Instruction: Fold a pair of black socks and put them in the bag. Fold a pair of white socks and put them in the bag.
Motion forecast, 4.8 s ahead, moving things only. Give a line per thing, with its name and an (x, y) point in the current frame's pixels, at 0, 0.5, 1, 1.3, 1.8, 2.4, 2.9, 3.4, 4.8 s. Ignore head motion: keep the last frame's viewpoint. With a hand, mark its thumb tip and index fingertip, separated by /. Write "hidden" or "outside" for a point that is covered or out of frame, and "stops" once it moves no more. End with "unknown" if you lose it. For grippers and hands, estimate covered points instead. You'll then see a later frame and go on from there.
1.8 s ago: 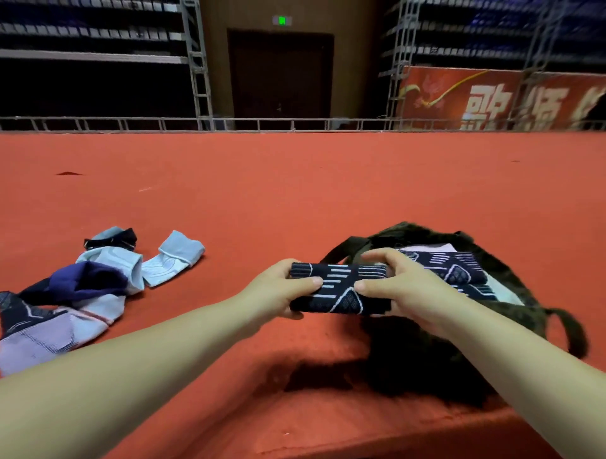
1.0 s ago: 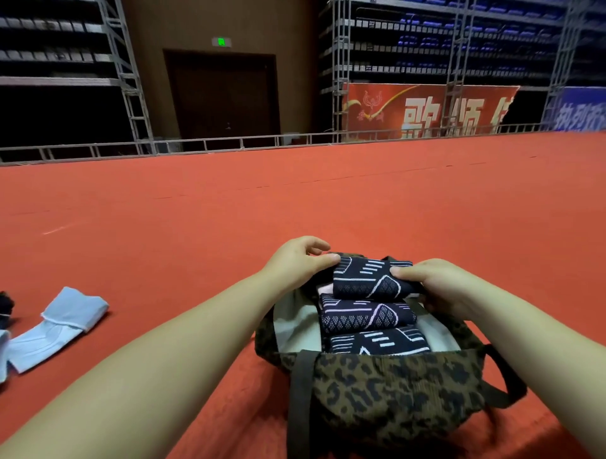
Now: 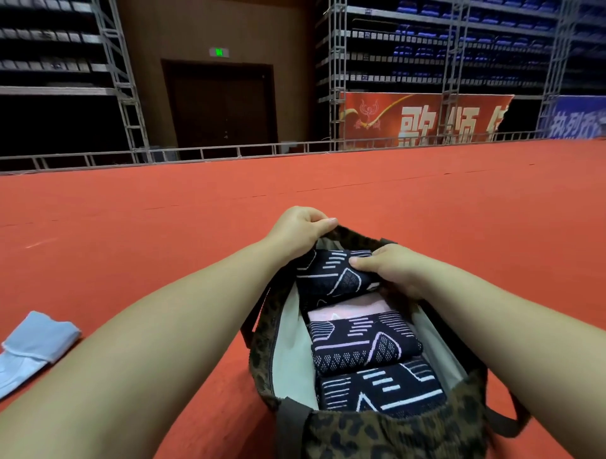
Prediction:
black sock with white pattern: (336, 275) (341, 287) (319, 290) (312, 296) (297, 311) hidden hidden hidden hidden
white sock with grey pattern: (32, 350) (32, 350) (32, 350) (32, 350) (32, 350) (32, 350) (51, 364) (40, 413) (56, 425)
leopard-print bag: (367, 360) (385, 364) (377, 362) (253, 364) stops
left hand: (336, 217)/(334, 229) (336, 256)/(328, 259) (322, 232)/(321, 239) (299, 243)/(302, 259) (65, 419)/(71, 426) (11, 412)/(20, 395) outside/(23, 400) outside/(22, 424) (20, 425)/(10, 406)
right hand: (344, 261)/(352, 274) (366, 277)/(399, 296) (317, 282)/(319, 286) (306, 272)/(307, 292) (89, 387)/(113, 394) (39, 411)/(52, 431) (100, 359)/(102, 359) (65, 369)/(45, 410) (62, 378)/(80, 397)

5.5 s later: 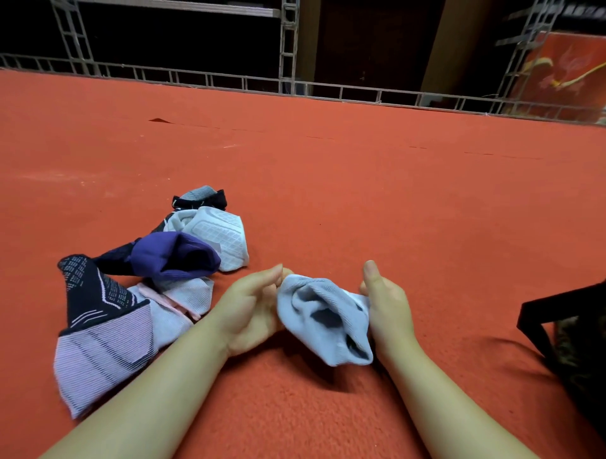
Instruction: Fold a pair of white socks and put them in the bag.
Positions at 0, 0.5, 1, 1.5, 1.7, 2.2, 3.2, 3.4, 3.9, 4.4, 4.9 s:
white sock with grey pattern: (325, 318) (325, 316) (318, 326) (310, 313) (309, 306) (311, 314) (327, 300) (325, 300) (318, 302) (315, 362) (330, 335)
left hand: (297, 272)/(299, 289) (308, 267)/(307, 279) (328, 300)/(315, 293) (270, 252)/(280, 267) (286, 269)/(287, 272) (276, 276)/(276, 250) (287, 290)/(267, 288) (275, 282)/(265, 291) (243, 247)/(254, 254) (258, 259)/(263, 256) (281, 281)/(266, 267)
right hand: (363, 258)/(368, 294) (360, 260)/(371, 300) (342, 271)/(308, 298) (342, 286)/(336, 296) (328, 308)/(333, 295) (332, 302)/(328, 299) (366, 269)/(359, 282) (366, 270)/(358, 281) (361, 272)/(356, 286) (335, 304)/(328, 331) (340, 293)/(345, 274)

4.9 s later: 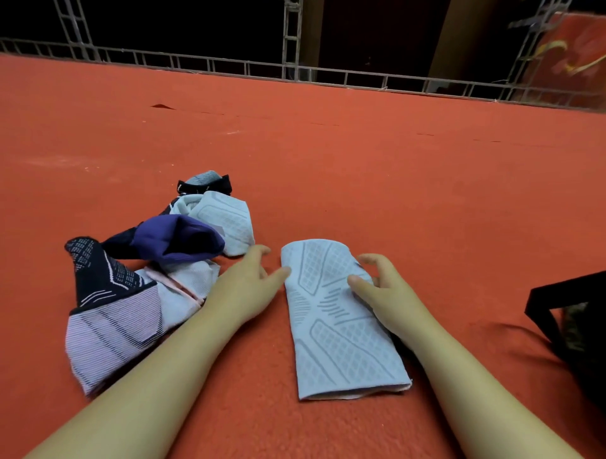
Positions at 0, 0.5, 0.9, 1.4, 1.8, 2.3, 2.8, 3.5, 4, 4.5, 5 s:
white sock with grey pattern: (336, 320) (373, 336) (374, 323) (355, 326) (357, 395) (351, 445) (341, 400) (479, 346) outside outside outside
left hand: (287, 266)/(272, 252) (347, 283)/(322, 237) (336, 273)/(337, 207) (308, 348)/(323, 317) (311, 412)/(300, 394) outside (307, 373)/(287, 376) (394, 267)/(408, 292) outside outside outside
right hand: (347, 278)/(351, 259) (390, 268)/(388, 250) (411, 295)/(401, 253) (389, 364)/(374, 299) (395, 424)/(398, 407) outside (369, 371)/(387, 378) (514, 307)/(526, 321) outside outside outside

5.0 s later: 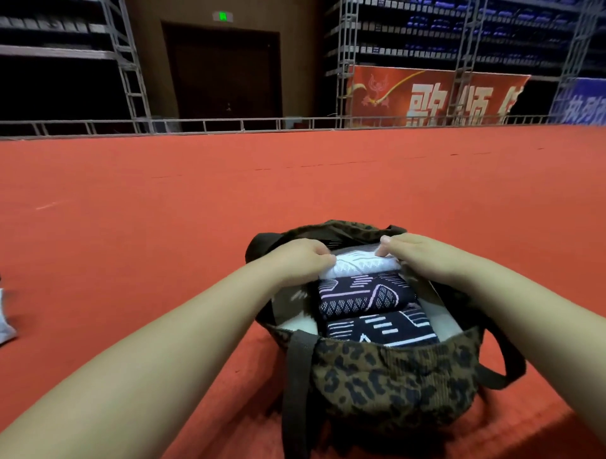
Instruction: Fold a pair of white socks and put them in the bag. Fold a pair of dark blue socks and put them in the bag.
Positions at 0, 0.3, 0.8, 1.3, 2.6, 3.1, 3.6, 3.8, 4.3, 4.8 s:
white sock with grey pattern: (360, 263) (359, 259) (321, 267) hidden hidden hidden hidden hidden hidden hidden
dark blue sock with purple pattern: outside outside outside outside (100, 376) (117, 362) (118, 359) (128, 349) (114, 373) (114, 367)
left hand: (331, 254)/(326, 265) (333, 253)/(330, 257) (269, 265)/(269, 279) outside (27, 364)/(24, 352) (27, 347)/(19, 344) (51, 346)/(27, 376) (42, 346)/(37, 359) (31, 367)/(24, 373) (10, 335)/(48, 346)
right hand: (380, 237)/(377, 260) (370, 232)/(375, 236) (292, 206)/(294, 225) outside/(23, 377) (71, 333)/(67, 336) (112, 316)/(100, 323) (92, 321)/(72, 334) (122, 311)/(105, 324) (121, 304)/(117, 329) (25, 366)/(59, 353)

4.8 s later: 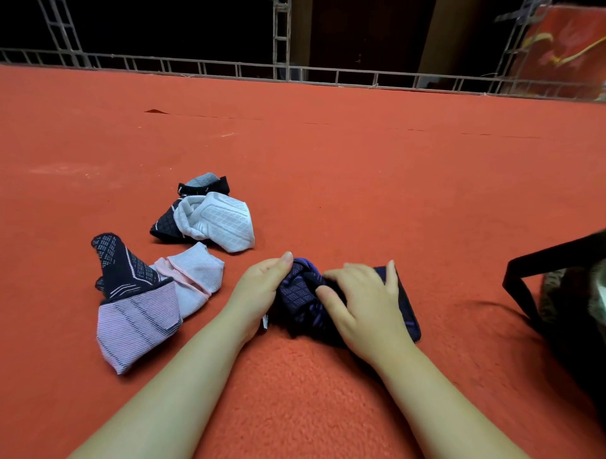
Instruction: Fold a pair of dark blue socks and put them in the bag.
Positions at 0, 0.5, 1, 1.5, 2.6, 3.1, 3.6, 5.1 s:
dark blue sock with purple pattern: (327, 303) (324, 297) (321, 303) (326, 314) (322, 299) (363, 297) (355, 331) (315, 340)
left hand: (293, 251)/(306, 270) (264, 236)/(294, 251) (256, 239)/(278, 251) (276, 228)/(281, 257) (233, 223)/(247, 227) (306, 282)/(291, 224) (262, 249)/(264, 226) (276, 293)/(301, 314)
right hand: (318, 287)/(318, 280) (362, 257)/(359, 277) (352, 267)/(361, 283) (348, 272)/(351, 291) (370, 255)/(367, 275) (407, 243)/(390, 263) (361, 321)/(352, 319) (340, 302)/(335, 319)

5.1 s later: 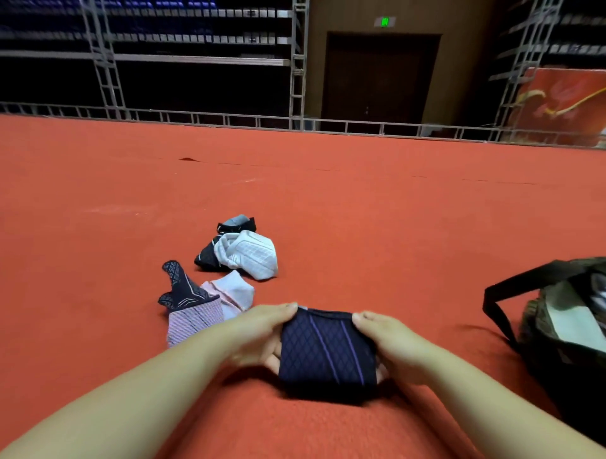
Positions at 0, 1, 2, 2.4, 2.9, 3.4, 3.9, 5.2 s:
dark blue sock with purple pattern: (328, 352) (328, 346) (330, 347) (326, 354) (359, 362) (577, 358) outside outside
leopard-print bag: (564, 341) (564, 341) (564, 341) (564, 341) (564, 341) (564, 341) (564, 341) outside
left hand: (299, 307)/(317, 324) (323, 367)/(334, 335) (315, 337)/(318, 346) (309, 334)/(293, 333) (332, 323)/(332, 314) (528, 276)/(548, 265) outside outside
right hand: (348, 316)/(344, 329) (355, 337)/(358, 345) (352, 335)/(353, 338) (350, 334)/(362, 331) (384, 332)/(394, 334) (595, 310)/(582, 319) outside outside

